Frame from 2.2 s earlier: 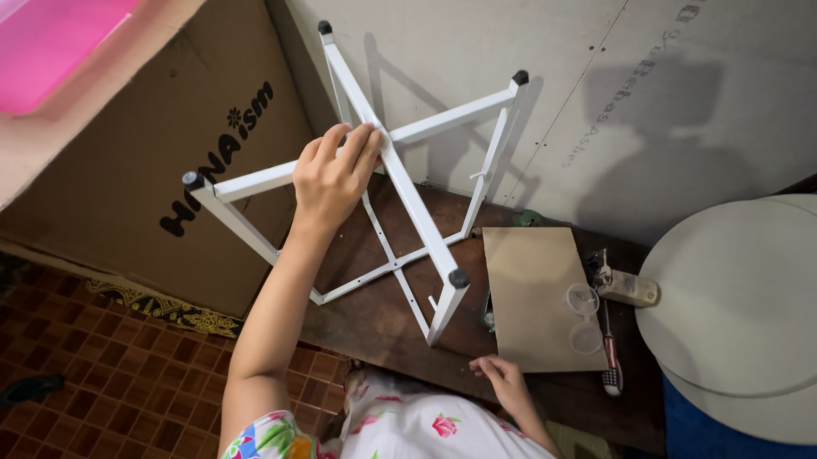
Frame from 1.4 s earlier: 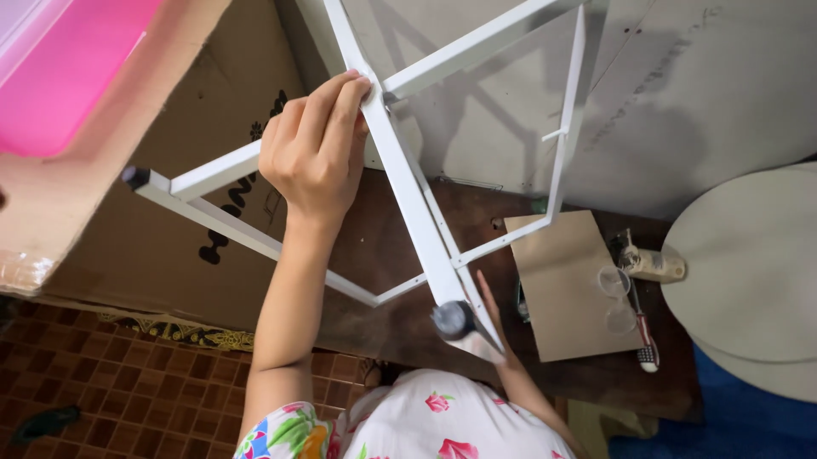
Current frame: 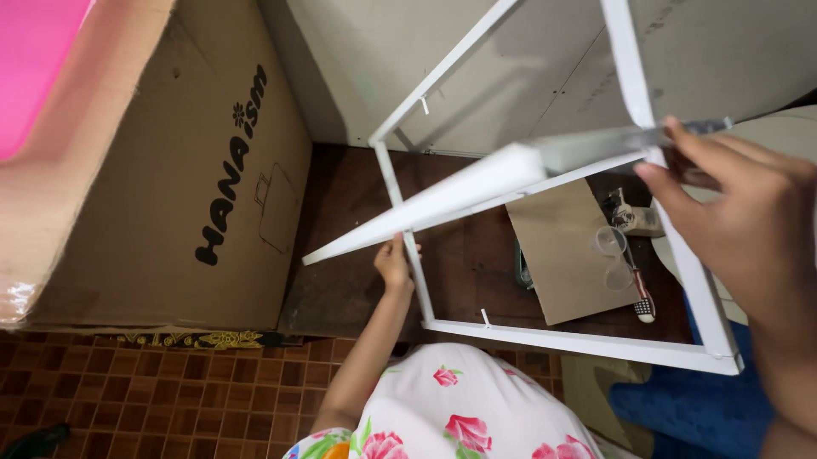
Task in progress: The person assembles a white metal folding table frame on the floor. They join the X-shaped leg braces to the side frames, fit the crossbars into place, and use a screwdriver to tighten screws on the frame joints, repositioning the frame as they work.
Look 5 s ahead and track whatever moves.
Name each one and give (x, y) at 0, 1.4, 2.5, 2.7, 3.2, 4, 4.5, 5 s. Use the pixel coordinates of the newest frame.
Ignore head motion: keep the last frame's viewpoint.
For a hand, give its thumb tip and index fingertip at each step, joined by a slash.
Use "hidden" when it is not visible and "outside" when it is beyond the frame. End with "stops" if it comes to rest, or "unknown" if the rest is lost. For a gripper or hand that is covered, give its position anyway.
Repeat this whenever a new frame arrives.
white metal table frame: (406, 227) (424, 237) (424, 230) (412, 236) (416, 237) stops
screwdriver with stars-and-stripes handle: (640, 286) (640, 286) (640, 286) (640, 286) (649, 290) (702, 275) (462, 229) (457, 228)
left hand: (397, 232)/(405, 237) (417, 246)/(419, 246) (404, 236)/(413, 234) (396, 235)/(413, 235) (398, 235)/(415, 237) (399, 242)/(416, 242) stops
right hand: (644, 167)/(667, 122) (539, 298)/(509, 184) (560, 288)/(562, 229) (607, 262)/(617, 238) (636, 312)/(665, 296) (737, 297)/(756, 290) (488, 229)/(489, 213) (478, 229)/(479, 213)

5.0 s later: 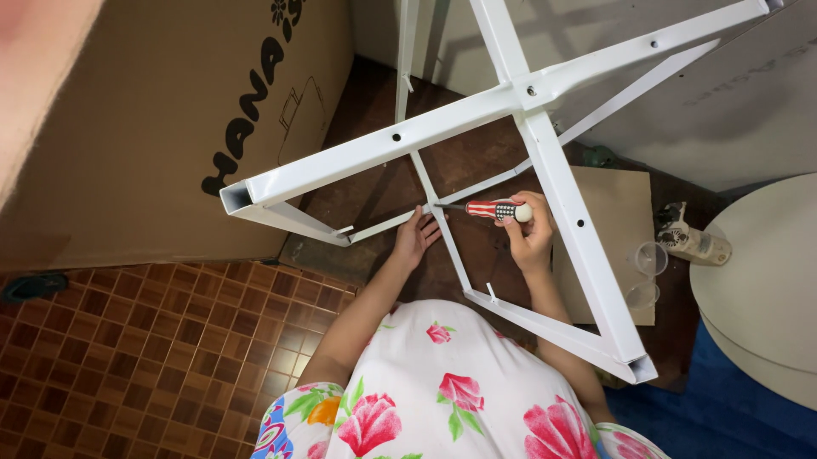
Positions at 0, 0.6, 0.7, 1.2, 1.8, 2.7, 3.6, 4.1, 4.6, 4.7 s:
screwdriver with stars-and-stripes handle: (484, 208) (442, 183) (441, 180) (449, 193) (451, 206) (449, 202) (440, 199) stops
right hand: (507, 214)/(513, 197) (438, 195)/(443, 170) (436, 193)/(443, 169) (446, 201)/(441, 173) (450, 201)/(445, 171) (458, 188)/(456, 166) (441, 191)/(437, 168) (441, 189)/(438, 163) stops

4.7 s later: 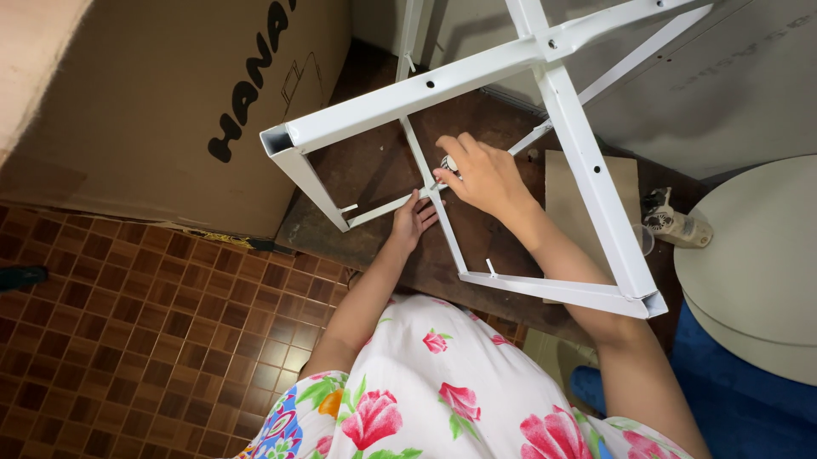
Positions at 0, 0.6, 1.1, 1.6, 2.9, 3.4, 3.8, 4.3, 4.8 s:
right hand: (440, 174)/(440, 146) (442, 176)/(444, 152) (442, 173)/(449, 144) (447, 170)/(449, 143) (445, 177)/(449, 143) (451, 172)/(449, 146) (459, 173)/(453, 142) (457, 177)/(461, 145) (462, 176)/(460, 152)

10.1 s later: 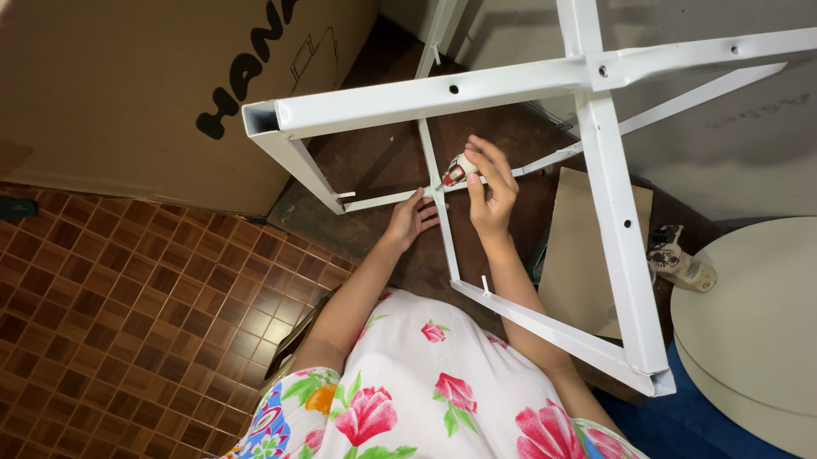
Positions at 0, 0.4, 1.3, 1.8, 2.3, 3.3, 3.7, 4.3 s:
left hand: (420, 188)/(436, 192) (420, 187)/(436, 192) (420, 187)/(436, 191) (420, 188)/(436, 192) (431, 197)/(436, 191) (438, 207)/(436, 195) stops
right hand: (467, 172)/(468, 152) (468, 168)/(474, 152) (469, 171)/(472, 150) (467, 170)/(473, 149) (444, 173)/(455, 151) (461, 192)/(467, 169) (468, 195)/(471, 191) (469, 186)/(465, 174)

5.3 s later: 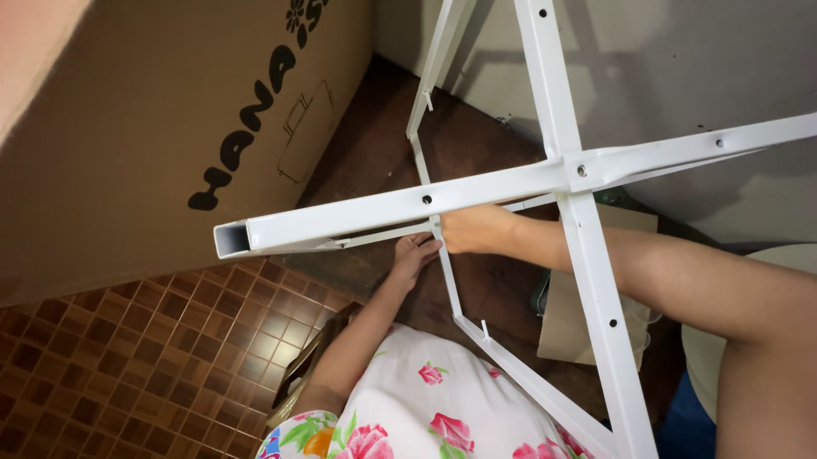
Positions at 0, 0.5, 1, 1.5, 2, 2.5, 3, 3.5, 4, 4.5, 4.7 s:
white metal table frame: (435, 224) (436, 225) (435, 229) (434, 232) (438, 238) (438, 237) (437, 242) (443, 240) (439, 226) stops
screwdriver with stars-and-stripes handle: hidden hidden (453, 223) (493, 247) (528, 295) (532, 350) (526, 346) (536, 335) (494, 249) (483, 248) (479, 248)
left hand: (438, 243)/(438, 230) (440, 243)/(439, 230) (436, 232)/(435, 231) (436, 229)/(433, 229) (424, 232)/(431, 233) (331, 266)/(310, 245) (328, 241)/(334, 231) (337, 250)/(344, 245) (350, 240)/(350, 239) stops
right hand: (457, 233)/(448, 224) (448, 218)/(450, 207) (454, 215)/(465, 216) (494, 257)/(502, 244) (537, 319)/(530, 303) (528, 368)/(498, 349) (523, 358)/(504, 363) (532, 349)/(516, 351) (493, 272)/(508, 249) (496, 267)/(495, 242) (495, 268)/(492, 242)

